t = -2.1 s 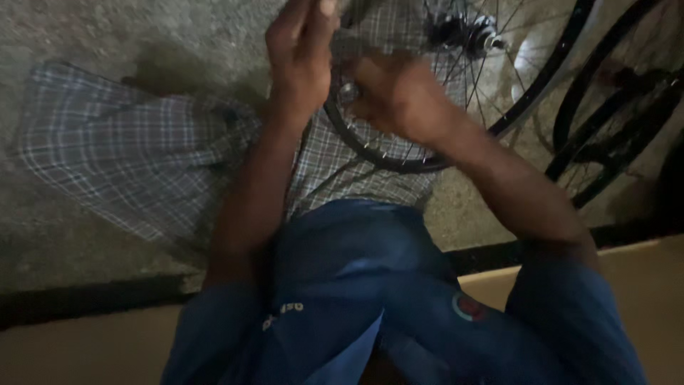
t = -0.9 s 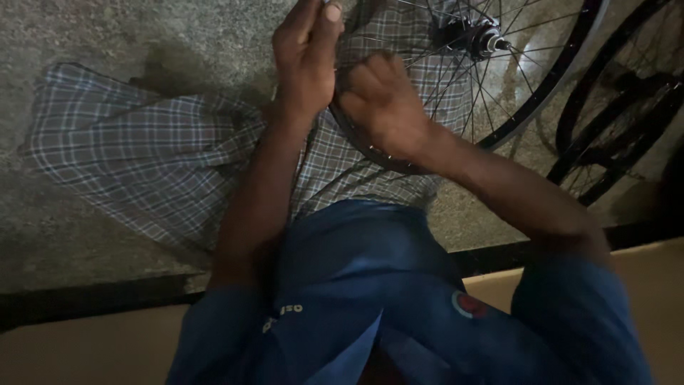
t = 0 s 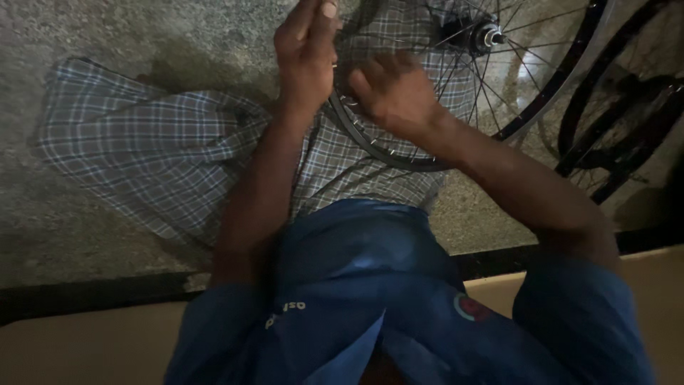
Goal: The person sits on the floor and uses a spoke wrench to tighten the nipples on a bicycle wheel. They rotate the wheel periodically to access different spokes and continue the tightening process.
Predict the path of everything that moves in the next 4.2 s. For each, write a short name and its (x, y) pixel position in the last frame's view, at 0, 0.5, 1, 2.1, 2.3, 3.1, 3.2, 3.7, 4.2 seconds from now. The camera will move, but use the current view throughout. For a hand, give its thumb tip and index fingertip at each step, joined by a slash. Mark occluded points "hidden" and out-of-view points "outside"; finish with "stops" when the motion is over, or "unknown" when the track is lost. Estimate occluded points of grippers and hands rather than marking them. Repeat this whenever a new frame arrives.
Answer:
round metal spoke wrench: hidden (349, 92) hidden hidden (346, 83) (344, 84) (343, 85) (354, 78) hidden
left hand: (324, 13)/outside (317, 11)/outside (306, 12)/outside (317, 11)/outside (322, 13)/outside (321, 7)/outside (322, 11)/outside (316, 9)/outside (298, 4)/(324, 12)
right hand: (360, 95)/(362, 82) (352, 108)/(343, 87) (348, 101)/(347, 96) (352, 101)/(352, 89) (354, 100)/(352, 92) (356, 94)/(346, 80) (346, 88)/(356, 79) (369, 83)/(365, 74) (371, 66)/(359, 54)

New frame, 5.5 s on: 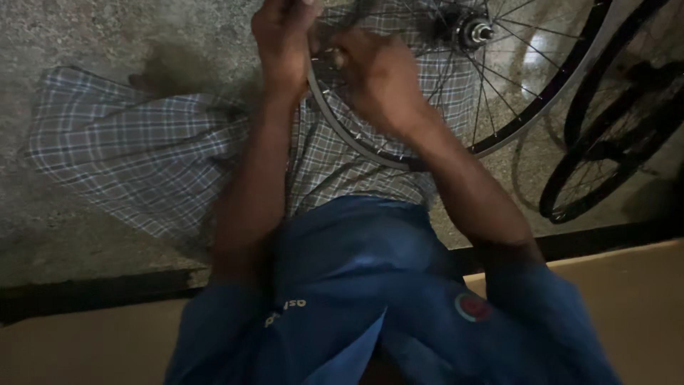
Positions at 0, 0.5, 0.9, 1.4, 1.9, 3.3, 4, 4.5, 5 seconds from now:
bicycle wheel with silver-edged rim: (466, 30) (451, 25) (455, 20) (460, 20) (460, 23) (463, 28) (471, 28) stops
round metal spoke wrench: (337, 58) (339, 81) (347, 88) (346, 87) (347, 89) hidden hidden (343, 91) hidden
left hand: (304, 5)/(310, 6) (317, 3)/(320, 11) (334, 6)/(326, 11) (332, 10)/(325, 16) (333, 15)/outside (327, 16)/outside (322, 12)/outside (329, 17)/outside (332, 18)/outside
right hand: (340, 59)/(333, 48) (353, 106)/(343, 92) (361, 99)/(350, 73) (357, 110)/(352, 97) (352, 108)/(349, 83) (341, 88)/(336, 79) (345, 84)/(329, 66) (353, 116)/(355, 96) (342, 102)/(341, 96)

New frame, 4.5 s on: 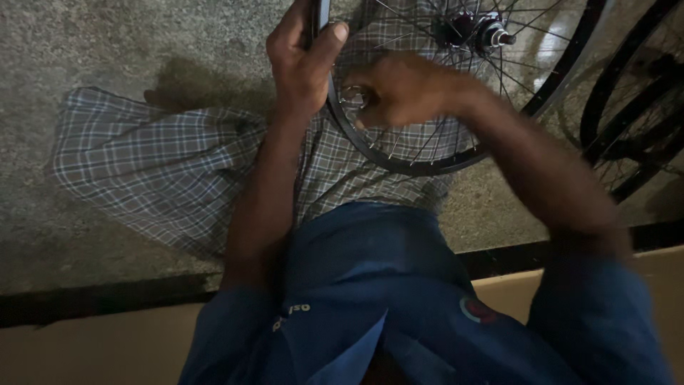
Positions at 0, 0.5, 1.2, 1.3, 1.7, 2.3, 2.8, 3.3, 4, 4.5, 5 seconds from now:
bicycle wheel with silver-edged rim: (476, 32) (480, 34) (480, 40) (480, 35) (476, 34) (471, 27) (464, 38) (461, 35) (461, 32) (465, 34) (462, 26)
round metal spoke wrench: (354, 98) hidden hidden hidden (349, 98) (344, 82) (341, 67) hidden hidden hidden (331, 79)
left hand: (338, 28)/outside (341, 29)/outside (338, 28)/outside (336, 30)/outside (335, 30)/outside (326, 26)/outside (315, 25)/outside (295, 6)/(312, 15) (276, 15)/(293, 3) (294, 12)/(300, 25) (305, 7)/outside
right hand: (364, 123)/(366, 103) (353, 110)/(351, 104) (354, 95)/(349, 85) (353, 112)/(349, 107) (360, 117)/(366, 100) (370, 91)/(362, 85) (358, 69)/(355, 61) (337, 94)/(331, 73) (338, 82)/(342, 83) (348, 93)/(335, 77) (341, 81)/(324, 61)

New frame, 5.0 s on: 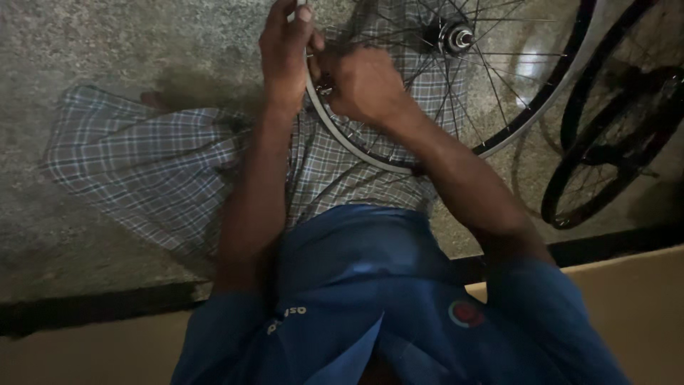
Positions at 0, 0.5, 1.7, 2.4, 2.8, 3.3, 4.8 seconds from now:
round metal spoke wrench: (325, 84) (323, 82) (330, 88) (331, 95) (332, 98) hidden (333, 95)
left hand: (302, 15)/outside (288, 10)/(307, 7) (279, 5)/(312, 33) (294, 7)/(307, 36) (309, 14)/(310, 44) (316, 18)/(315, 41) (307, 15)/(315, 36)
right hand: (335, 86)/(319, 67) (326, 88)/(316, 60) (329, 96)/(321, 84) (333, 88)/(327, 79) (338, 109)/(336, 92) (337, 99)/(338, 96) (341, 105)/(330, 83)

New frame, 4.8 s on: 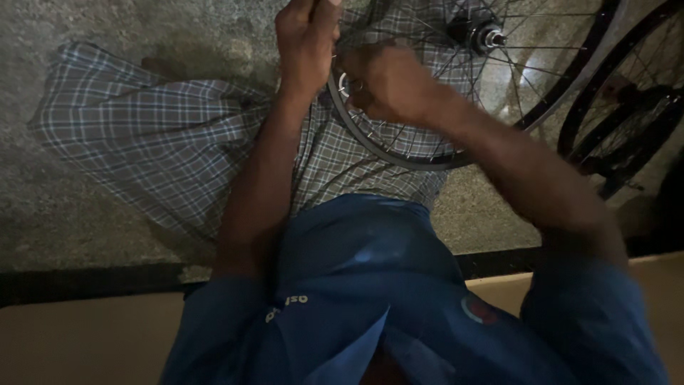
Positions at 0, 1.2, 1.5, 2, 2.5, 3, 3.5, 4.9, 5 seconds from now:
round metal spoke wrench: (348, 86) (353, 85) (354, 85) (354, 84) (353, 84) (352, 85) (348, 90) (347, 72) (347, 72)
left hand: outside/(335, 21) outside outside/(349, 11) outside (341, 4)/outside (331, 5)/outside (325, 7)/outside (325, 6)/outside (325, 1)/(336, 4)
right hand: (356, 96)/(346, 72) (342, 94)/(338, 84) (359, 94)/(349, 77) (358, 97)/(350, 70) (369, 78)/(362, 68) (358, 101)/(355, 76) (354, 92)/(339, 69) (356, 94)/(354, 81) (355, 90)/(351, 78)

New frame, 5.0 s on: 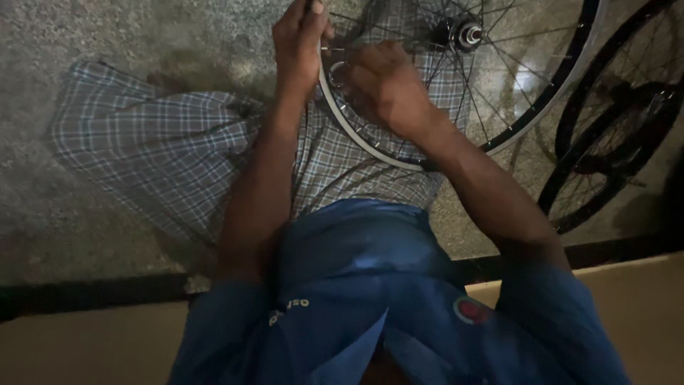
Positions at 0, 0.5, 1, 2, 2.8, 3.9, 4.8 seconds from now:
round metal spoke wrench: (340, 75) (346, 76) (354, 87) hidden (341, 87) hidden (348, 92)
left hand: (317, 7)/(329, 10) (317, 10)/outside (321, 8)/outside (294, 7)/(316, 17) (299, 13)/(320, 10) (331, 17)/(336, 9) (329, 19)/outside
right hand: (349, 92)/(344, 80) (355, 100)/(353, 83) (353, 103)/(349, 82) (342, 85)/(336, 74) (348, 101)/(345, 91) (349, 90)/(357, 92) (352, 106)/(344, 89)

